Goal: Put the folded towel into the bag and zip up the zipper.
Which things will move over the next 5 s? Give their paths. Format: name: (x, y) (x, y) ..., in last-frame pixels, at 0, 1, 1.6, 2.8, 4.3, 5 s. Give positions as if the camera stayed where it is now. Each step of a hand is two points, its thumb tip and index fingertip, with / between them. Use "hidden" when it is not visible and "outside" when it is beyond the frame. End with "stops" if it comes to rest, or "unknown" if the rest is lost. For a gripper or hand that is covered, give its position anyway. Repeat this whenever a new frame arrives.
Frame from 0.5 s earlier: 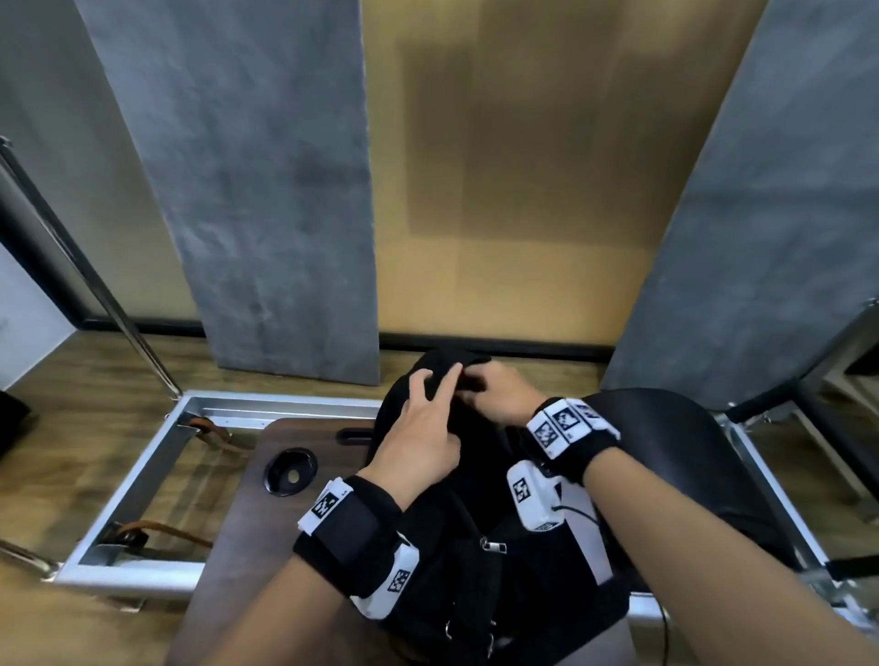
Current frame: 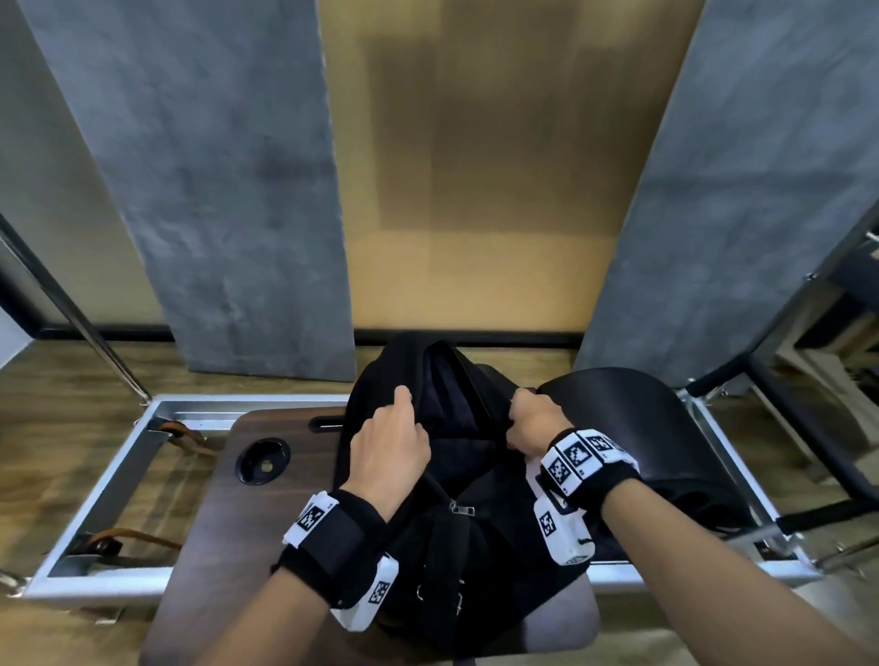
black zippered bag: (453, 494) (431, 502) (417, 502) (433, 513) (458, 472) (455, 474)
left hand: (416, 422)/(410, 405) (446, 485)/(432, 419) (471, 570)/(446, 511) (460, 569)/(433, 508) (453, 450)/(427, 467) (443, 384)/(413, 401)
right hand: (514, 437)/(515, 418) (473, 405)/(475, 426) (466, 528)/(465, 507) (461, 495)/(465, 503) (461, 340)/(457, 342) (454, 320)/(456, 325)

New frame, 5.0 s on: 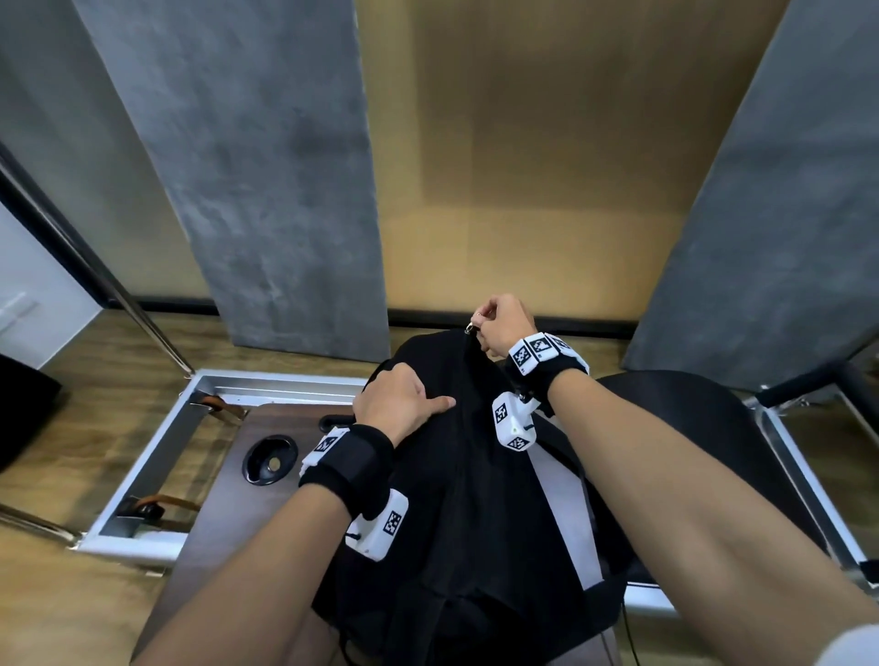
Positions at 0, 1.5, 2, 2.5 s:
black zippered bag: (464, 501) (443, 527) (423, 552) (414, 548)
left hand: (456, 397)/(421, 415) (432, 495)/(427, 441) (442, 445)/(432, 451) (347, 444)/(384, 467)
right hand: (475, 320)/(477, 326) (556, 528)/(553, 540) (429, 522)/(415, 503) (364, 484)/(368, 444)

